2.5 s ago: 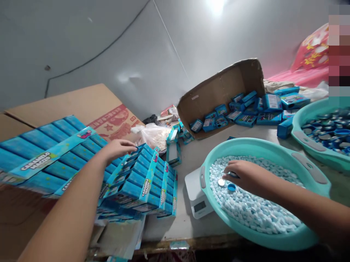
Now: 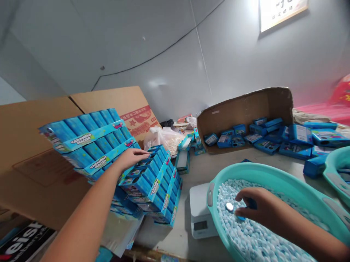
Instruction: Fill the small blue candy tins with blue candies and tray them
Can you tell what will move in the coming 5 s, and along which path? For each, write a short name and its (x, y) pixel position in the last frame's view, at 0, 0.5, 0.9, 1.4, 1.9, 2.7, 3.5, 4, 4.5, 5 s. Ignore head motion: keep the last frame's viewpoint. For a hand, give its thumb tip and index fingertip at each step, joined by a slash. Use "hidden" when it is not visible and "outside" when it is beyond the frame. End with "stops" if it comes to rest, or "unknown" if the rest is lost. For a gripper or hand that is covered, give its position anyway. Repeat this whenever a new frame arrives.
handful of blue tin caps: (249, 203) (251, 203) (250, 206) (260, 189) (266, 186) (263, 190) (245, 192) (244, 188) (249, 182) (247, 184)
right hand: (235, 210)/(236, 205) (235, 208)/(237, 205) (233, 212)/(238, 208) (240, 191)/(253, 199) (245, 178)/(245, 188) (242, 185)/(247, 196) (240, 179)/(235, 184) (240, 189)/(242, 181) (248, 179)/(247, 175) (245, 184)/(246, 177)

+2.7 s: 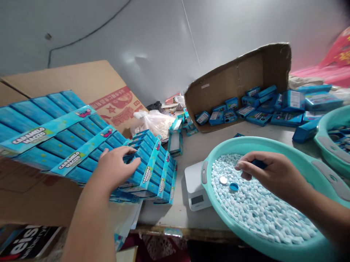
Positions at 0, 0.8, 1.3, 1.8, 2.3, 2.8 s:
handful of blue tin caps: (257, 164) (239, 168) (237, 165) (243, 157) (241, 160) (238, 180)
left hand: (137, 155)/(137, 153) (234, 175)/(240, 167) (174, 163)/(174, 157) (137, 162)/(131, 157) (141, 168)/(135, 157) (230, 190)/(233, 171)
right hand: (235, 162)/(240, 171) (233, 156)/(228, 161) (233, 165)/(235, 157) (242, 155)/(241, 150) (239, 160)/(239, 153) (233, 178)/(233, 172)

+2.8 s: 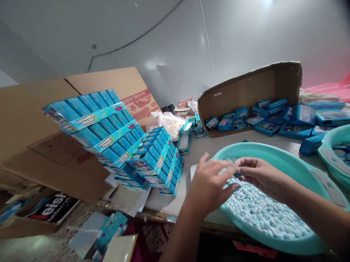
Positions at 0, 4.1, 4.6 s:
empty blue cardboard display tray: hidden (146, 136) (141, 142)
left hand: (230, 179)/(234, 164) (149, 144)/(147, 137) (150, 156)/(110, 151)

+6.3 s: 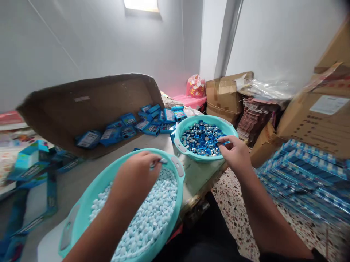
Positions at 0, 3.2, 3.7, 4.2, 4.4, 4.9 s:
small blue candy tin: hidden hidden hidden (106, 160) (94, 192) (82, 189)
left hand: (158, 160)/(161, 161) (114, 252)/(113, 254) outside/(93, 261) outside (87, 202)/(76, 187) (91, 193)/(71, 179)

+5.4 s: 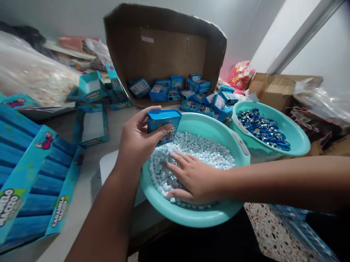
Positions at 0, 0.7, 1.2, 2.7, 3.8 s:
small blue candy tin: (164, 125) (164, 123) (176, 134) (167, 129) (181, 144)
handful of pale blue candies: hidden hidden hidden (184, 164) (201, 122)
left hand: (174, 128)/(162, 110) (165, 123)/(146, 106) (184, 154)/(177, 128) (174, 137)/(162, 122) (186, 155)/(185, 141)

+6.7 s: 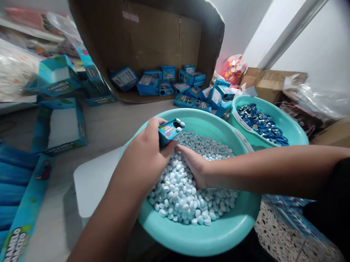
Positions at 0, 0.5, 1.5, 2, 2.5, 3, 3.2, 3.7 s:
small blue candy tin: (170, 132) (162, 127) (182, 147) (178, 146) (176, 147) (176, 141) (174, 141) (170, 135)
handful of pale blue candies: (179, 169) (185, 152) (206, 121) (204, 122) (199, 133) (196, 133) (195, 133) hidden
left hand: (173, 140)/(167, 124) (172, 133)/(157, 119) (187, 157)/(184, 140) (187, 156)/(183, 139) (190, 155)/(184, 137) (189, 151)/(182, 131) (188, 148)/(181, 127) (182, 142)/(174, 125)
right hand: (172, 143)/(163, 159) (178, 133)/(168, 138) (215, 89)/(204, 103) (217, 87)/(198, 99) (209, 87)/(191, 102) (212, 86)/(196, 108) (210, 86)/(191, 106) (188, 128)/(184, 133)

